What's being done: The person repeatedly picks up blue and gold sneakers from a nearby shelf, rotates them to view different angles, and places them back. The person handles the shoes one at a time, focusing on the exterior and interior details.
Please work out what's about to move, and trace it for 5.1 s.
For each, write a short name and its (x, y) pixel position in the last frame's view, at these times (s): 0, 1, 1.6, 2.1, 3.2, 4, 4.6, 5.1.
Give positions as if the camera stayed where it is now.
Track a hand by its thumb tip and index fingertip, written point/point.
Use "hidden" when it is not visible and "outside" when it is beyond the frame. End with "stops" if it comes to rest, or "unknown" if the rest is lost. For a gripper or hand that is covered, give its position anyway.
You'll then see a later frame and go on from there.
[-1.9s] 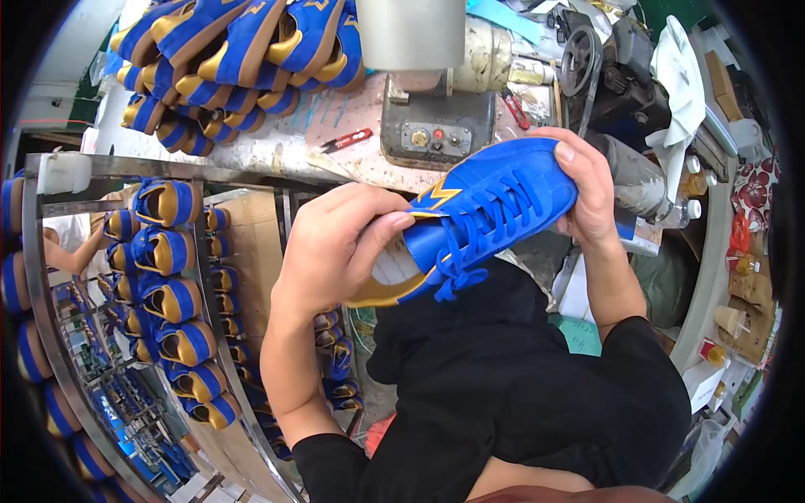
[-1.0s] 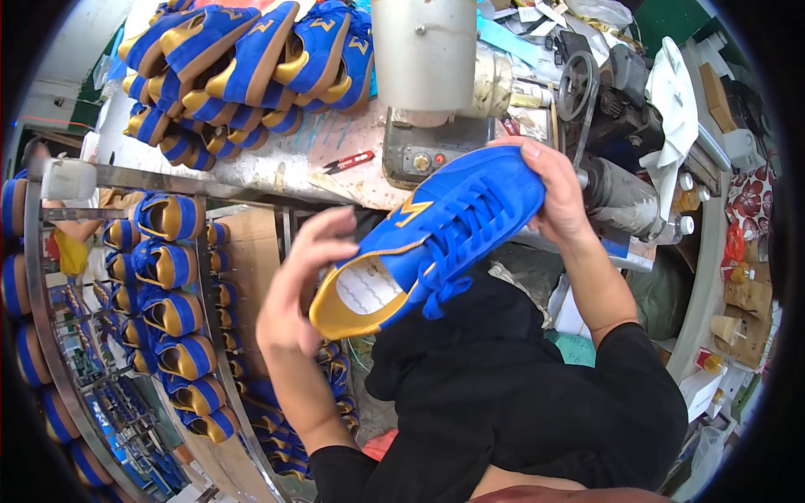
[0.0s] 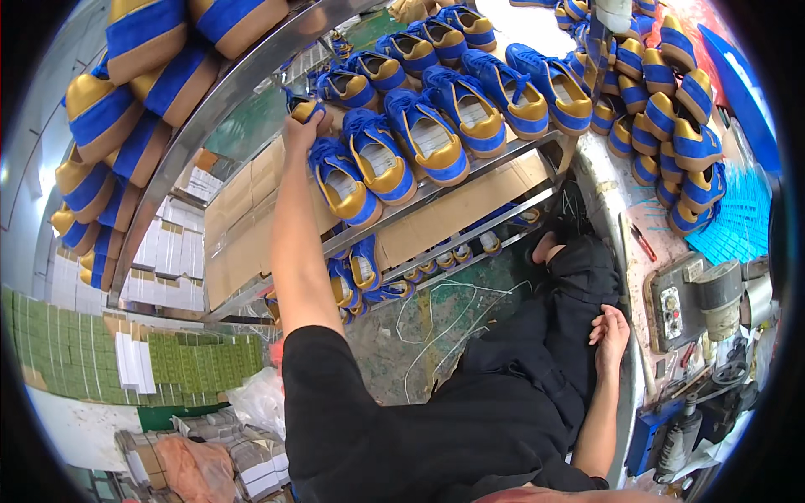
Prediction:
blue and gold sneaker: (302, 108) (336, 111) stops
blue and gold sneaker: (365, 264) (364, 248) (585, 344) (659, 343) (674, 322) (677, 346) (694, 344) (661, 317)
left hand: (317, 112)/(304, 119) (387, 269)/(375, 266) (525, 371)/(536, 354) (638, 320)/(639, 263) (651, 260)/(658, 233) (671, 278)/(678, 266) (693, 266)/(699, 270) (620, 259)/(625, 224)
right hand: (611, 309)/(603, 306) (614, 312)/(606, 309) (648, 350)/(648, 300) (719, 390)/(716, 354) (727, 374)/(721, 346) (721, 413)/(716, 385) (718, 421)/(717, 396) (699, 374)/(722, 341)

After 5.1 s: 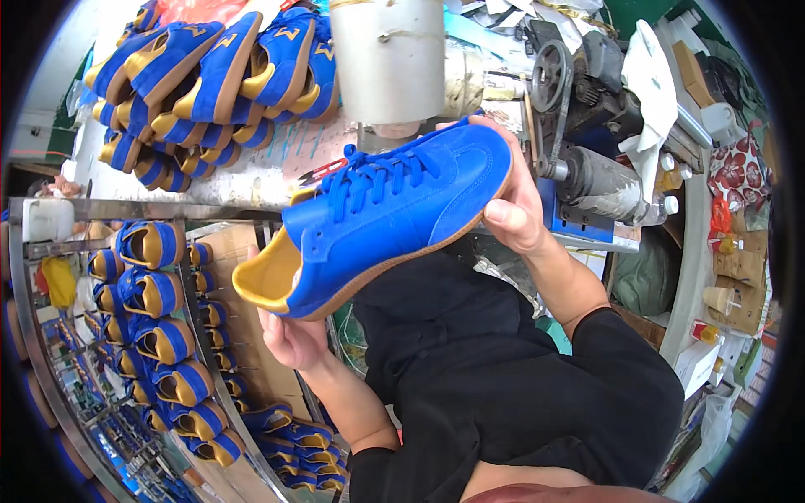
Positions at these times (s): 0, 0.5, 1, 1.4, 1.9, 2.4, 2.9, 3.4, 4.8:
blue and gold sneaker: (384, 226) (358, 244) (367, 234) (364, 236) (357, 250) (353, 251) (339, 244) (302, 260) (379, 261)
left hand: (268, 316)/(255, 255) (269, 355)/(249, 297) (259, 349)/(255, 282) (263, 349)/(257, 291) (291, 370)/(255, 318) (255, 378)/(235, 311) (247, 371)/(218, 308) (209, 400)/(175, 335) (300, 347)/(289, 313)
right hand: (487, 206)/(472, 113) (469, 175)/(438, 111) (485, 163)/(460, 108) (459, 173)/(449, 106) (458, 235)/(416, 127) (455, 220)/(431, 116) (457, 203)/(433, 108) (433, 223)/(396, 121) (488, 210)/(435, 154)

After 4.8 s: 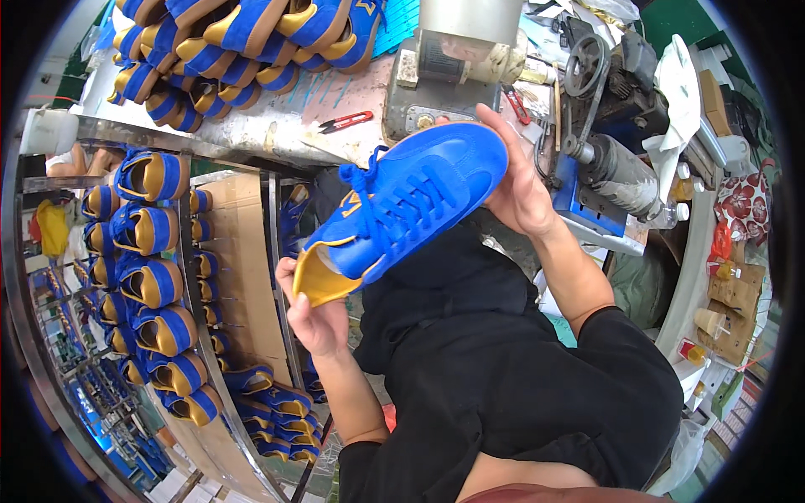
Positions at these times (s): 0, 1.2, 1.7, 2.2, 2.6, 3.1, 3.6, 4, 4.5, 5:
blue and gold sneaker: (402, 207) (435, 247) (433, 248) (440, 237) (455, 236) (462, 180) (456, 167) (451, 194) (431, 305) (424, 306)
small gray cleaning pad: hidden (474, 167) (474, 167) hidden hidden hidden hidden hidden (496, 158) (427, 294)
left hand: (300, 297)/(291, 260) (405, 304)/(387, 274) (502, 329)/(513, 304) (410, 293)/(391, 270) (403, 252)/(402, 247) (408, 130)/(419, 148) (419, 97)/(421, 122) (396, 180)/(388, 178) (391, 337)/(399, 287) (404, 328)/(404, 280)
right hand: (524, 167)/(473, 110) (515, 181)/(473, 158) (506, 194)/(469, 167) (534, 178)/(490, 152) (548, 153)/(505, 135) (587, 106)/(541, 86) (593, 101)/(547, 79) (559, 127)/(525, 109) (509, 158)/(513, 144) (467, 287)/(461, 275)

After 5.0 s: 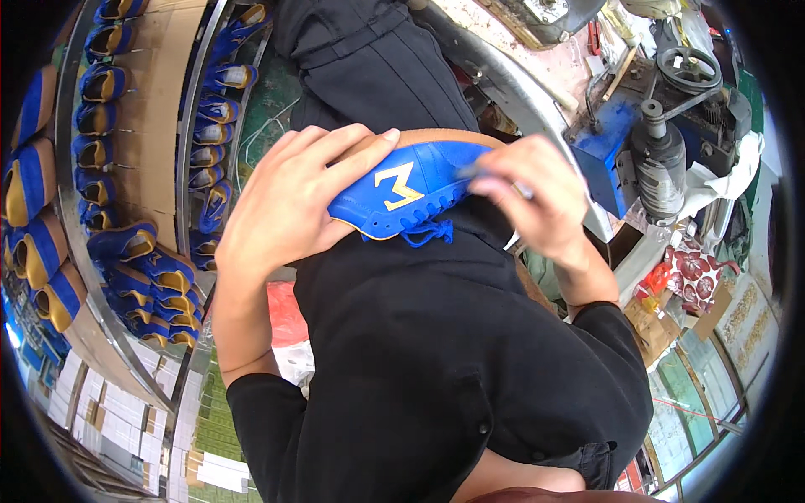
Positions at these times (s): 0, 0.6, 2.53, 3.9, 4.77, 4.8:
blue and gold sneaker: (402, 185) (403, 175) (395, 179) (425, 199) (344, 199) (347, 195)
small gray cleaning pad: (470, 172) (439, 182) hidden (604, 119) (457, 203) (454, 202)
left hand: (355, 208)/(392, 134) (361, 206)/(395, 125) (369, 212)/(392, 134) (377, 245)/(342, 125) (289, 228)/(265, 151) (287, 226)/(265, 148)
right hand: (481, 186)/(484, 165) (465, 194)/(457, 171) (444, 219)/(427, 199) (592, 125)/(565, 110) (463, 200)/(466, 181) (456, 206)/(456, 186)

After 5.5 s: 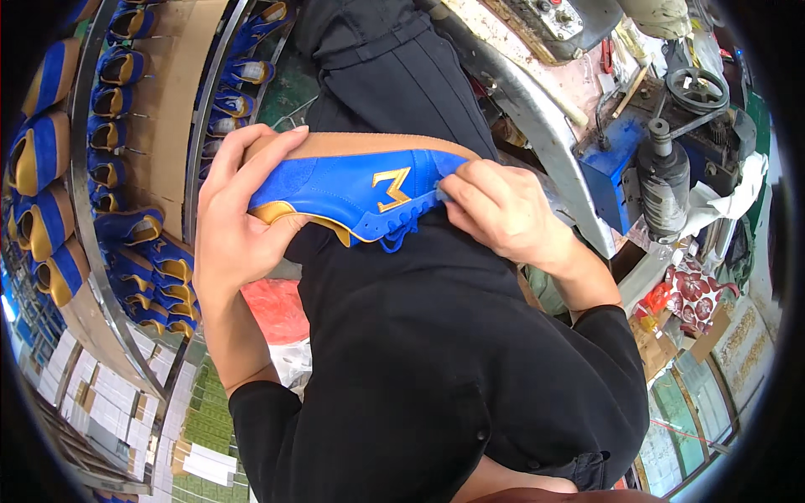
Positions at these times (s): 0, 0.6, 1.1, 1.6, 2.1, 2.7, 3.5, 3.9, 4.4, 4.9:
blue and gold sneaker: (365, 186) (361, 189) (388, 162) (422, 139) (583, 125) (686, 91) (642, 81) (666, 85) (654, 68) (221, 215)
small gray cleaning pad: (441, 191) (451, 198) (556, 128) (602, 119) (683, 177) (712, 201) (694, 188) (706, 197) (706, 185) hidden
left hand: (309, 209)/(301, 131) (304, 211)/(296, 131) (307, 191)/(259, 96) (324, 172)/(284, 66) (448, 184)/outside unknown
right hand: (458, 208)/(449, 184) (465, 214)/(465, 194) (560, 135)/(552, 120) (608, 124)/(598, 105) (686, 183)/(681, 163) (716, 209)/(715, 185) (697, 193)/(689, 176) (712, 206)/(699, 185) (706, 192)/(690, 171) (556, 38)/(523, 30)

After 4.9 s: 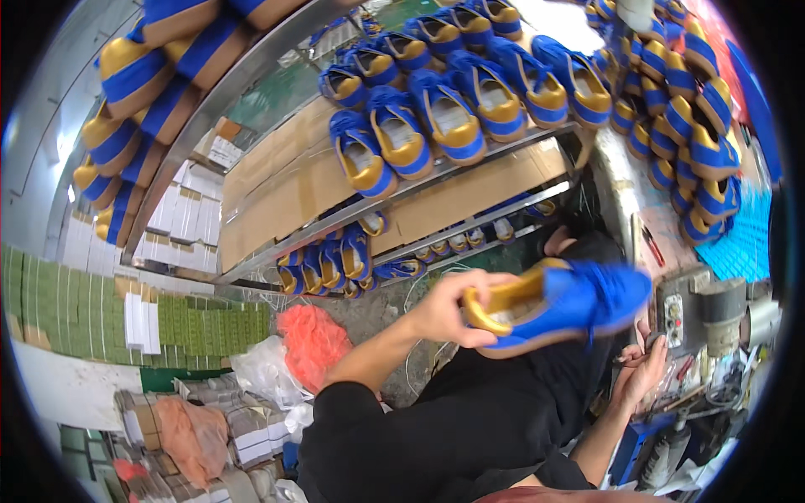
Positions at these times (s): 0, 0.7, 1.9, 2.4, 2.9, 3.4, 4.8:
blue and gold sneaker: (553, 306) (309, 97) hidden hidden hidden hidden hidden
blue and gold sneaker: (356, 253) (356, 253) (519, 292) (612, 358) (658, 330) (672, 338) (680, 360)
left hand: (490, 341)/(482, 305) (327, 100)/(306, 107) (490, 335)/(501, 284) (576, 362)/(602, 306) (626, 312)/(634, 256) (662, 299)/(665, 251) (694, 284)/(697, 269)
right hand: (664, 340)/(654, 330) (621, 328)/(616, 328) (612, 338)/(607, 328) (675, 385)/(670, 367) (710, 384)/(709, 351) (715, 405)/(713, 374) (701, 440)/(702, 421)

